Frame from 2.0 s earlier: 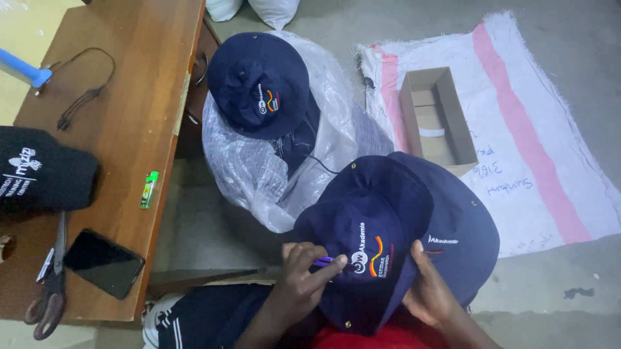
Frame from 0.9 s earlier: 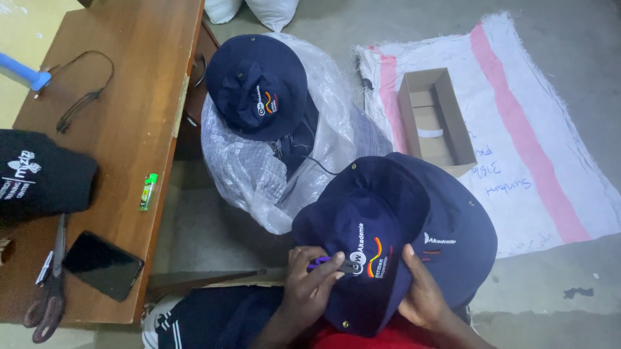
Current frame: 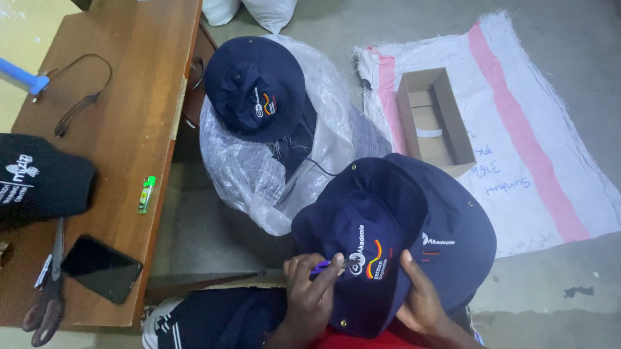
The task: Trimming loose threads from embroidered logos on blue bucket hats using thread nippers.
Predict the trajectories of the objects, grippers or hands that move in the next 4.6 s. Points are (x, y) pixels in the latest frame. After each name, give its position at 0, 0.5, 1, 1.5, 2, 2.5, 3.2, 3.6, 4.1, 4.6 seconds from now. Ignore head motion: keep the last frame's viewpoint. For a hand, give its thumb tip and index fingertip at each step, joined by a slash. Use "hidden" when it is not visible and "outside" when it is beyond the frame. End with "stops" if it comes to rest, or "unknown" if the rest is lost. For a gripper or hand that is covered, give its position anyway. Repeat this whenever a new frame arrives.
purple thread nippers: (329, 266) (330, 267) (338, 275) (340, 274) (335, 276) (334, 277) (334, 275) (336, 277) stops
left hand: (337, 267)/(342, 257) (340, 272)/(338, 258) (351, 280)/(347, 264) (347, 278)/(345, 266) stops
right hand: (405, 253)/(373, 246) (402, 255)/(366, 250) (403, 253)/(362, 251) (405, 253)/(365, 250) (402, 256)/(362, 251) (406, 255)/(365, 251) (409, 254)/(372, 246) (409, 254)/(370, 247) (410, 255)/(372, 246) (400, 261)/(368, 251)

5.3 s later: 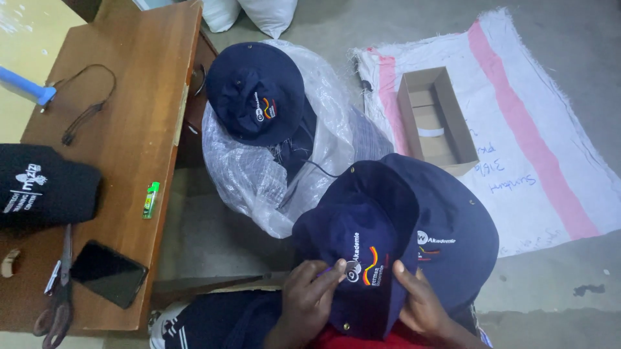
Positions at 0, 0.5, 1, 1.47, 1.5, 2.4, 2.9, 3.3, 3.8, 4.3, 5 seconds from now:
navy embroidered bucket hat: (355, 249) (350, 248) (352, 245) (355, 228) (357, 227) (364, 224) (366, 226) (366, 226) (366, 228) (362, 241) (361, 246)
purple thread nippers: (337, 276) (309, 283) (344, 272) (356, 279) (355, 279) (360, 278) (354, 274) (357, 273) (355, 273) (354, 275) (353, 278)
left hand: (340, 275)/(344, 265) (336, 294)/(331, 271) (350, 278)/(346, 251) (363, 283)/(353, 261) (363, 282)/(353, 261) (373, 283)/(360, 262) (363, 278)/(354, 262) (364, 276)/(356, 262) (363, 277)/(354, 259) (361, 278)/(358, 261) (357, 284)/(361, 264)
right hand: (396, 265)/(374, 249) (384, 285)/(376, 249) (385, 269)/(372, 247) (384, 256)/(371, 243) (385, 257)/(372, 242) (389, 264)/(374, 244) (392, 259)/(374, 244) (391, 260)/(370, 246) (396, 259)/(374, 247) (399, 259)/(383, 243) (396, 261)/(384, 241)

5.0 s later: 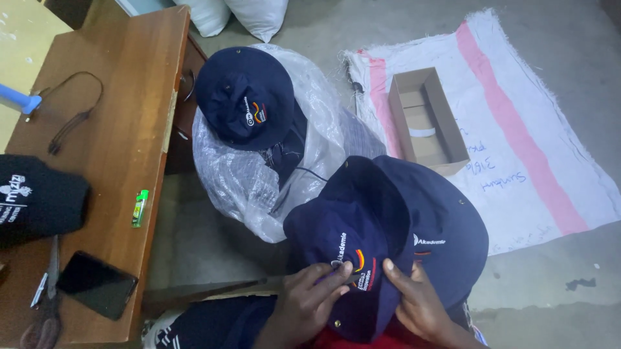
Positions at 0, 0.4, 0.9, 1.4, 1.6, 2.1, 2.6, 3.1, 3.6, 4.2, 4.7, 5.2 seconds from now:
navy embroidered bucket hat: (350, 247) (350, 248) (350, 247) (348, 249) (349, 249) (348, 248) (342, 246) (348, 233) (321, 241) (350, 247) (357, 241) (345, 239)
purple thread nippers: (342, 280) (341, 281) (341, 276) (343, 278) (342, 277) (332, 277) (254, 281) (294, 281) (290, 276) (313, 269) (314, 250) (321, 273)
left hand: (346, 286)/(349, 267) (339, 282)/(351, 267) (343, 282)/(345, 263) (344, 281)/(349, 265) (346, 283)/(346, 264) (336, 282)/(336, 262) (275, 266)/(265, 239) (299, 275)/(310, 255) (302, 256)/(298, 252) (326, 255)/(322, 229) (323, 234)/(322, 239) (326, 276)/(313, 248)
right hand: (385, 262)/(373, 242) (385, 264)/(371, 244) (382, 264)/(369, 245) (380, 267)/(368, 251) (380, 268)/(366, 255) (380, 264)/(365, 245) (367, 284)/(356, 254) (373, 272)/(360, 241) (417, 258)/(348, 248) (407, 224)/(367, 230) (397, 268)/(376, 254) (356, 294)/(337, 262)

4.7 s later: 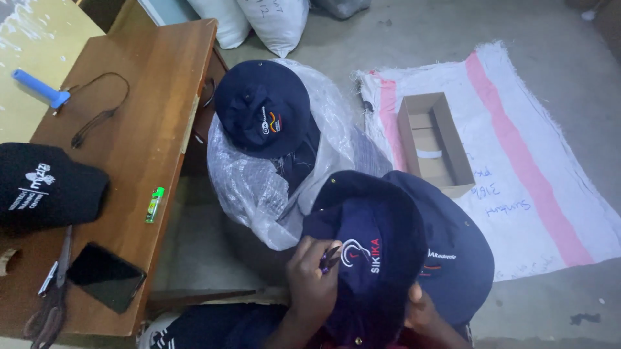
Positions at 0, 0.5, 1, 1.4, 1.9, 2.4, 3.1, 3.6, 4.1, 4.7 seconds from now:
navy embroidered bucket hat: (365, 256) (356, 251) (358, 252) (336, 252) (347, 252) (354, 255) (347, 258) stops
purple thread nippers: (327, 260) (332, 284) (336, 281) (303, 289) (351, 308) (336, 282) (334, 289) (341, 294) stops
left hand: (336, 244)/(335, 250) (336, 287)/(325, 258) (341, 287)/(333, 263) (325, 298)/(310, 256) (366, 336)/(378, 310) (346, 289)/(336, 262) (345, 293)/(338, 275) (348, 298)/(344, 281) stops
right hand: (404, 285)/(383, 270) (365, 307)/(347, 274) (368, 319)/(349, 274) (339, 315)/(330, 279) (397, 312)/(349, 288) (405, 270)/(371, 257) (373, 268)/(370, 252) (377, 267)/(371, 246) stops

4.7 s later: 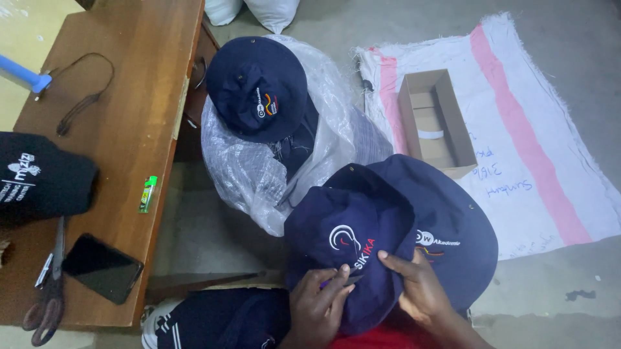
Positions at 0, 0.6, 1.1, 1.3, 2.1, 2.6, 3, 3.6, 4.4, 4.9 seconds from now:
purple thread nippers: (340, 281) (339, 283) (340, 281) (340, 281) (341, 280) (341, 282) (338, 278) (331, 276) (312, 282) (332, 275)
left hand: (349, 284)/(346, 268) (349, 284)/(345, 268) (348, 285)/(345, 269) (350, 283)/(346, 267) (348, 281)/(346, 267) (351, 284)/(344, 266) (343, 277)/(338, 263) (335, 276)/(330, 263) (328, 286)/(324, 267) (338, 270)/(333, 262)
right hand: (378, 253)/(372, 231) (377, 254)/(373, 231) (378, 252)/(374, 229) (378, 253)/(375, 229) (377, 254)/(372, 232) (377, 256)/(373, 233) (377, 269)/(368, 251) (392, 269)/(366, 266) (390, 267)/(371, 273) (378, 276)/(359, 279)

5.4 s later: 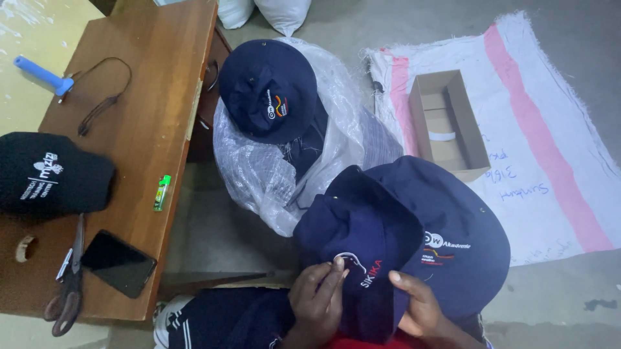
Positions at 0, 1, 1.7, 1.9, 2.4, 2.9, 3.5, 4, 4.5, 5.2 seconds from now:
navy embroidered bucket hat: (359, 251) (383, 228) (391, 228) (391, 230) (390, 230) (394, 231) (394, 231) (391, 232) (393, 231) (397, 226)
purple thread nippers: (340, 274) (337, 272) (381, 266) (380, 265) (376, 265) (362, 252) (357, 250) stops
left hand: (345, 266)/(340, 260) (350, 270)/(339, 256) (389, 269)/(387, 254) (390, 266)/(388, 250) (381, 268)/(385, 252) (372, 256)/(389, 249) (372, 258)/(390, 249) (386, 255)/(386, 245) (386, 254)/(387, 245) (381, 257)/(383, 241)
right hand: (391, 274)/(373, 280) (399, 296)/(381, 280) (410, 268)/(409, 247) (416, 256)/(407, 240) (414, 257)/(409, 241) (416, 257)/(406, 237) (416, 256)/(408, 237) (413, 255)/(404, 238) (414, 254)/(402, 237) (417, 251)/(402, 239)

